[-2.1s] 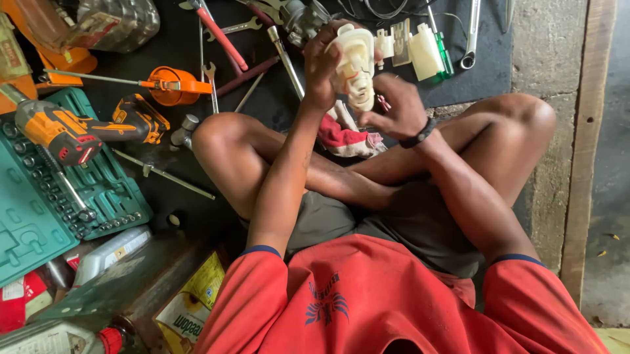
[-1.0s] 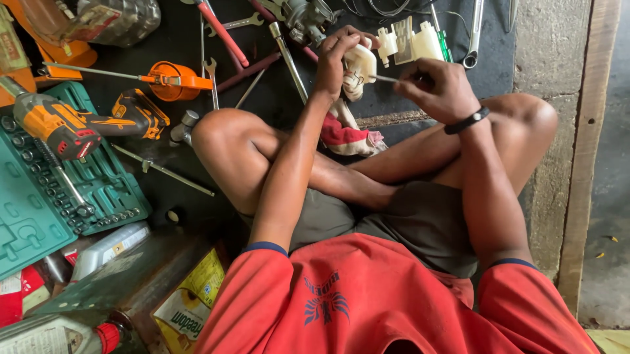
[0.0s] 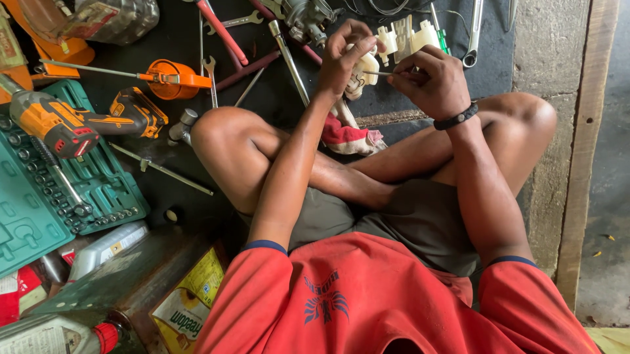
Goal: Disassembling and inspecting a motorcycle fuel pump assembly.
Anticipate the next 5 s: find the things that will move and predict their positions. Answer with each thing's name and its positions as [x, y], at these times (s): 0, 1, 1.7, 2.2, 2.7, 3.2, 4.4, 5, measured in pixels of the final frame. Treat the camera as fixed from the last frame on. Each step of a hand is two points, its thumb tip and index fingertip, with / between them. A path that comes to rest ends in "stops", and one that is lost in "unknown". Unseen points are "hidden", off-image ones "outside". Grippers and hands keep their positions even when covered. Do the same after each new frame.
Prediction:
white plastic fuel pump assembly: [362, 71] [366, 72] [374, 75] [366, 65] [366, 68] [367, 68] [367, 58] [369, 54]
small red-handled screwdriver: [390, 74] [386, 76] [396, 84] [386, 71] [386, 72] [385, 74] [408, 51] [396, 57]
left hand: [373, 40]/[370, 38] [372, 46]/[381, 51] [385, 60]/[388, 63] [370, 32]/[377, 40] [374, 37]/[381, 44] [372, 43]/[380, 50] [361, 19]/[354, 10] [353, 27]/[346, 16]
right hand: [391, 78]/[400, 69] [384, 77]/[393, 73] [379, 86]/[386, 81] [382, 74]/[397, 69] [383, 73]/[399, 69] [380, 76]/[398, 71] [402, 53]/[414, 52] [399, 64]/[391, 54]

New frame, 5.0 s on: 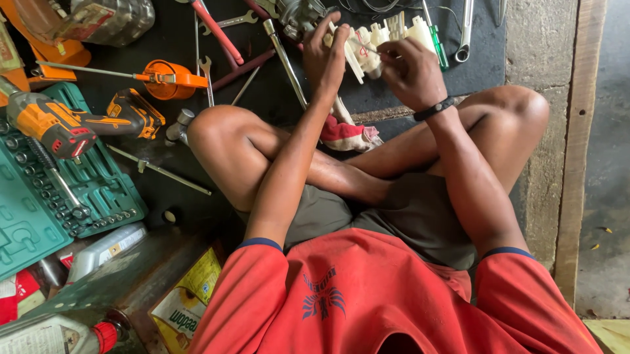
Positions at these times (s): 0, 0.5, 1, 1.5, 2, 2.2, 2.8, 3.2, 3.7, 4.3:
white plastic fuel pump assembly: [361, 53] [368, 45] [378, 56] [381, 61] [384, 64] [390, 79] [394, 72] [396, 72] [389, 76] [386, 74]
small red-handled screwdriver: [388, 55] [411, 28] [435, 38] [414, 62] [422, 55] [414, 51] [415, 67] [413, 69] hidden hidden
left hand: [345, 26]/[337, 16] [382, 54]/[367, 21] [382, 63]/[389, 33] [379, 69]/[394, 40] [391, 77]/[398, 46] [386, 55]/[392, 63] [392, 42]/[399, 51] [391, 44]/[398, 51] [386, 43]/[394, 52] [381, 43]/[390, 50]
right hand: [391, 61]/[383, 52] [413, 34]/[421, 22] [449, 41]/[460, 32] [421, 56]/[430, 49] [418, 53]/[429, 47] [406, 47]/[415, 40] [469, 48]/[450, 54] [461, 56]/[440, 66] [434, 67]/[415, 77] [438, 55]/[420, 69]

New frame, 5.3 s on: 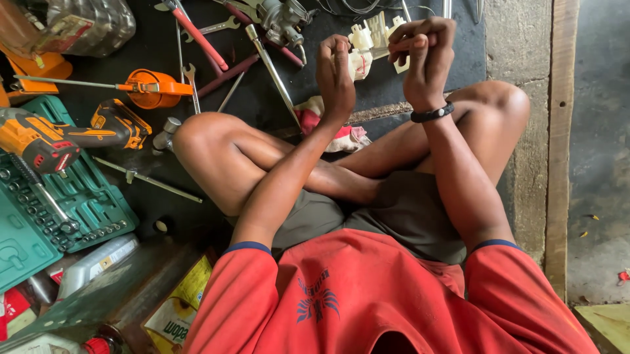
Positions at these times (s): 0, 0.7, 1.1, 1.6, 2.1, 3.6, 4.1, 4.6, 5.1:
white plastic fuel pump assembly: [358, 64] [354, 65] [351, 68] [353, 73] [359, 73] [360, 72] [362, 72] [363, 79] [357, 99]
small red-handled screwdriver: [392, 47] [392, 53] [379, 84] [370, 96] [378, 98] [375, 98] [374, 98] [388, 96] [380, 106]
left hand: [340, 45]/[347, 44] [337, 46]/[341, 46] [329, 51]/[333, 50] [338, 63]/[336, 57] [348, 68]/[348, 61] [342, 62]/[336, 60] [345, 60]/[338, 63] [358, 74]/[354, 49] [358, 98]/[371, 75]
right hand: [419, 38]/[419, 31] [380, 47]/[405, 34] [366, 77]/[383, 75] [370, 103]/[366, 89] [382, 105]/[377, 88] [375, 100]/[369, 92] [377, 102]/[371, 91] [394, 94]/[384, 100] [389, 102]/[379, 108]

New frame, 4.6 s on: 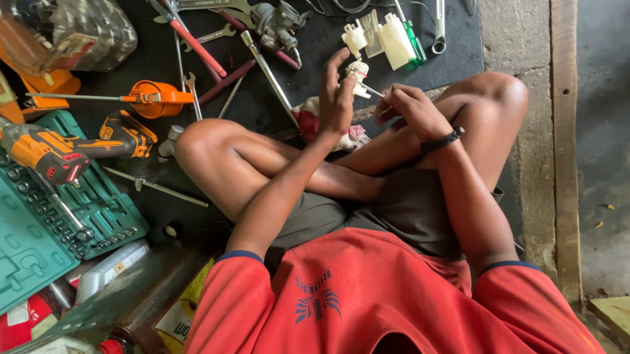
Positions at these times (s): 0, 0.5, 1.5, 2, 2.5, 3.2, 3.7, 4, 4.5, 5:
white plastic fuel pump assembly: [356, 80] [352, 101] [351, 78] [355, 79] [354, 79] [354, 86] [355, 87] [356, 93] [354, 61] [372, 63]
small red-handled screwdriver: [383, 95] [376, 106] [386, 78] [384, 80] [374, 94] [376, 94] [374, 94] [373, 94] [404, 56] [402, 60]
left hand: [351, 75]/[346, 51] [352, 99]/[365, 75] [303, 42]/[329, 72] [329, 48]/[341, 71] [333, 54]/[334, 69] [335, 59]/[332, 73] [339, 60]/[336, 71] [345, 63]/[340, 74] [336, 37]/[338, 45] [367, 45]/[360, 50]
right hand: [389, 93]/[379, 100] [385, 101]/[376, 108] [369, 91]/[378, 84] [372, 88]/[383, 86] [373, 103]/[372, 88] [377, 100]/[372, 86] [376, 98]/[372, 92] [371, 98]/[370, 91] [400, 64]/[403, 44] [398, 62]/[399, 51]

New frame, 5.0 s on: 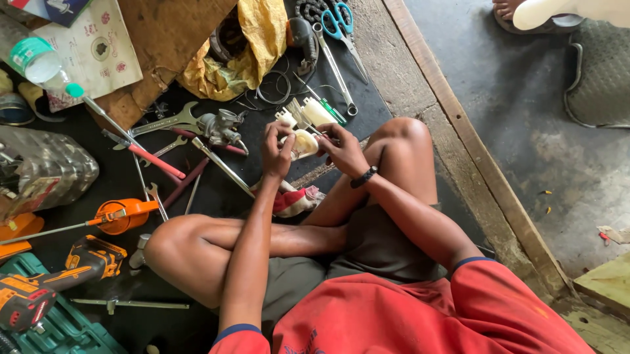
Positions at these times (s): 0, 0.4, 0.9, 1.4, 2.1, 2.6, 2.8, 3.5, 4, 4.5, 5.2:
white plastic fuel pump assembly: [300, 144] [301, 141] [296, 147] [300, 152] [300, 156] [307, 163] [307, 162] [306, 162] [302, 160] stops
small red-handled screwdriver: [322, 136] [323, 136] [318, 142] [327, 156] [321, 163] [324, 167] [324, 168] [324, 167] [323, 165] stops
left hand: [291, 132]/[288, 137] [295, 130]/[296, 132] [274, 133]/[291, 133] [277, 139]/[291, 142] [279, 144]/[288, 149] [295, 148]/[294, 156] [293, 147]/[292, 155] [293, 147]/[291, 156] [286, 143]/[289, 155] stops
right hand: [318, 137]/[318, 130] [319, 136]/[317, 132] [311, 150]/[310, 137] [324, 161]/[321, 153] [321, 167]/[317, 160] [326, 170]/[324, 164] [326, 170]/[325, 166] [327, 167]/[325, 163] [320, 169]/[319, 165] stops

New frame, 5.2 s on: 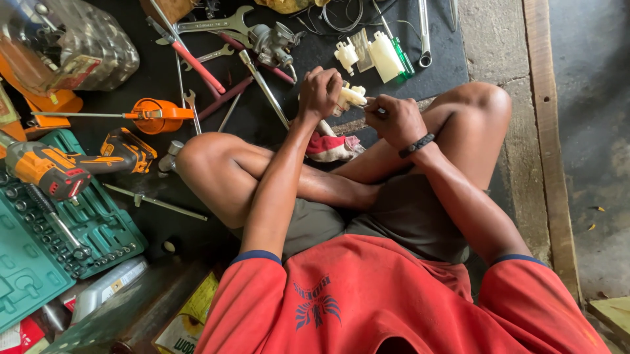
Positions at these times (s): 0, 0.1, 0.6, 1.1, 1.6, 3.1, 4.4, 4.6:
white plastic fuel pump assembly: [350, 97] [350, 97] [351, 104] [350, 104] [350, 101] [349, 101] [348, 90] [326, 57]
small red-handled screwdriver: [370, 109] [369, 109] [367, 116] [367, 114] [368, 108] [367, 111] [359, 128] [388, 91]
left hand: [337, 73]/[335, 86] [337, 74]/[333, 89] [344, 79]/[338, 90] [345, 82]/[338, 92] [340, 79]/[335, 90] [338, 77]/[334, 88] [338, 69]/[335, 78] [298, 46]/[321, 66]
right hand: [367, 112]/[369, 108] [367, 112]/[369, 109] [366, 117]/[367, 116] [368, 115]/[368, 112] [366, 112]/[370, 113] [364, 114]/[367, 110] [359, 129]/[362, 129] [376, 103]/[378, 90]

